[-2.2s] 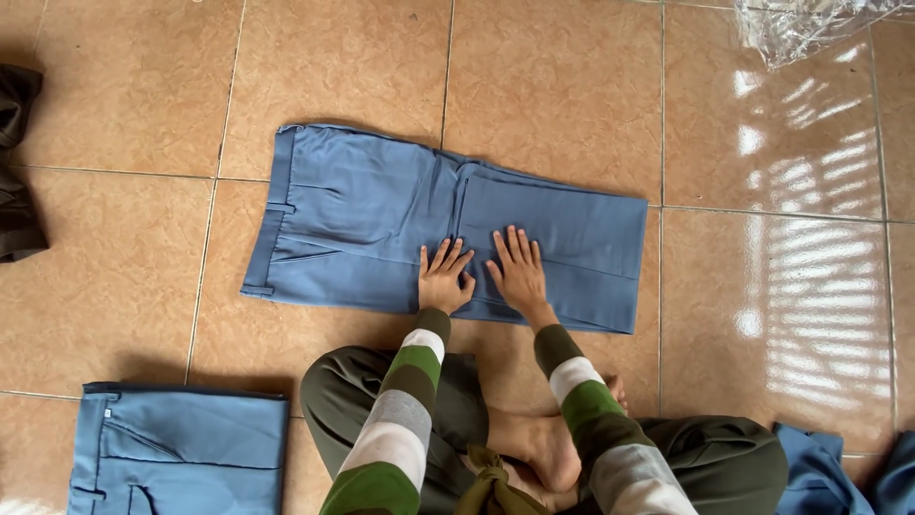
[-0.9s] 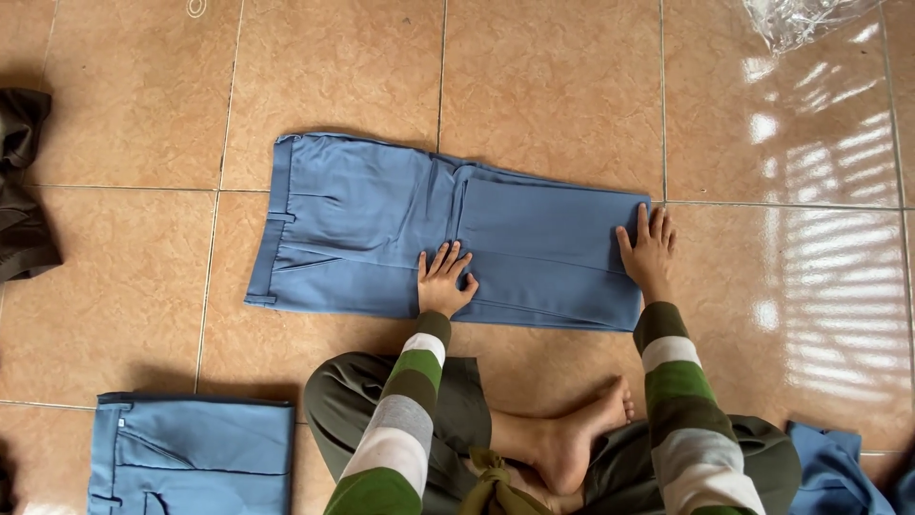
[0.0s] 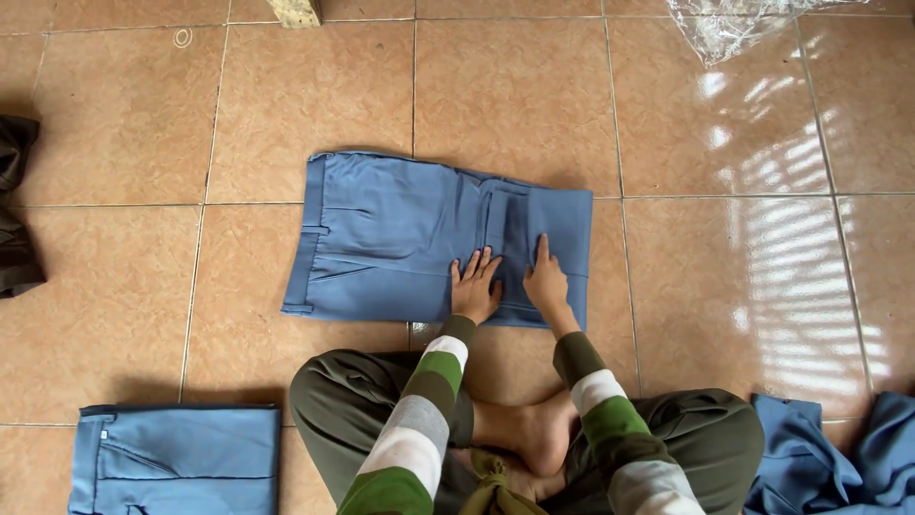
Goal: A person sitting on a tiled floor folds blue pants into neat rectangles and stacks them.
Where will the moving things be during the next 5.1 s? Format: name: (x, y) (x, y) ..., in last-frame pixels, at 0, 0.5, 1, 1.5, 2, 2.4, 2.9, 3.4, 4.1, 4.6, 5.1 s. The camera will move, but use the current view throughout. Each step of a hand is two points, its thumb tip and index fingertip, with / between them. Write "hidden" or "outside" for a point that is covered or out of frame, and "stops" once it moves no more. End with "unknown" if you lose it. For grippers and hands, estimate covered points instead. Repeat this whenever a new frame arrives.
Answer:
blue pants: (440, 243) (507, 252) (549, 252) (511, 251) (505, 247) (495, 243) (501, 246) (499, 244) (500, 250) (521, 233) (520, 236)
left hand: (498, 282)/(500, 257) (470, 260)/(466, 238) (447, 264)/(425, 241) (408, 243)/(421, 236) (415, 255)/(416, 243) (466, 262)/(457, 234) (469, 264)/(447, 233) (468, 266)/(446, 233) (460, 254)/(447, 220) (508, 283)/(491, 249) (500, 282)/(481, 251)
right hand: (531, 267)/(546, 237) (594, 276)/(604, 249) (630, 252)/(644, 232) (453, 246)/(465, 226) (416, 274)/(416, 243) (482, 265)/(489, 239) (578, 242)/(606, 239) (486, 233)/(488, 206) (560, 238)/(591, 225) (563, 275)/(584, 291) (541, 256)/(551, 230)

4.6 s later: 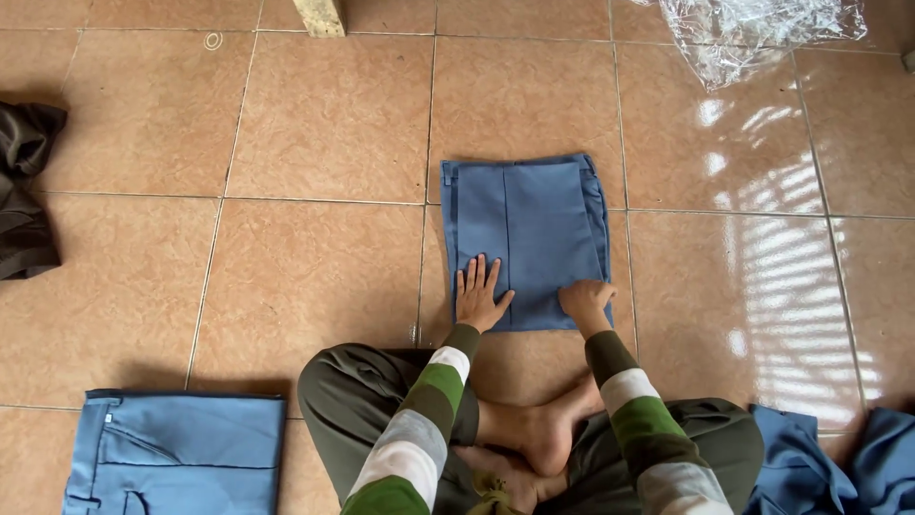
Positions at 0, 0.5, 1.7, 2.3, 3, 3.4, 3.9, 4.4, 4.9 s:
blue pants: (526, 245) (526, 247) (641, 214) (535, 258) (529, 263) (532, 254) (531, 266) (537, 264) (516, 228)
left hand: (512, 292)/(496, 259) (505, 291)/(487, 260) (606, 279)/(596, 262) (445, 250)/(438, 241) (482, 270)/(453, 245) (523, 245)/(509, 215) (446, 221)/(425, 220) (490, 228)/(477, 241) (448, 211)/(450, 231)
right hand: (565, 287)/(585, 304) (545, 267)/(556, 242) (621, 228)/(643, 193) (452, 276)/(461, 243) (566, 291)/(580, 267) (537, 247)/(549, 224) (618, 255)/(626, 264) (576, 253)/(590, 256) (571, 220)/(581, 214)

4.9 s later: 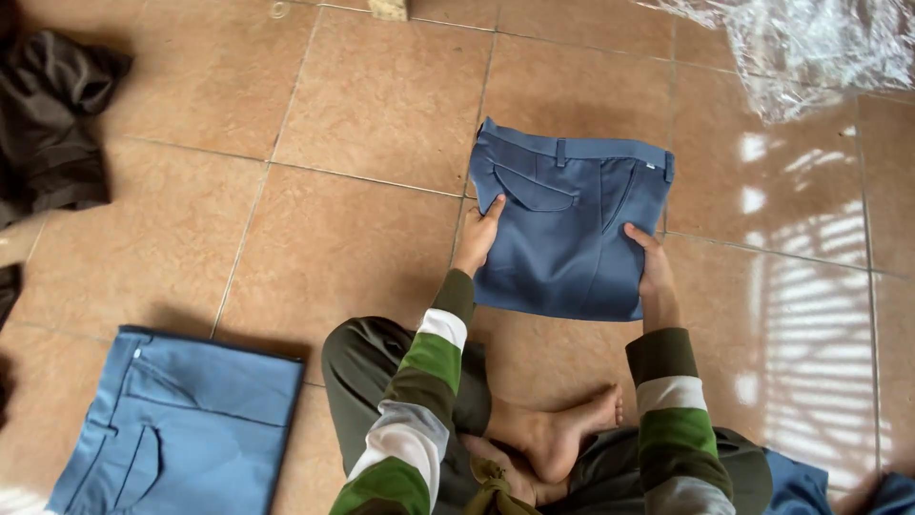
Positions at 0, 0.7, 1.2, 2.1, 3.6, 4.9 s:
blue pants: (566, 225) (314, 217) (154, 386) (205, 439) (219, 421) (223, 411)
left hand: (503, 199)/(500, 219) (252, 230)/(273, 240) (119, 430)/(150, 422) (218, 486)/outside (241, 423)/(198, 459) (574, 241)/(559, 210)
right hand: (623, 224)/(633, 220) (399, 172)/(413, 158) (217, 312)/(227, 280) (305, 351)/(280, 311) (268, 354)/(262, 322) (586, 255)/(615, 233)

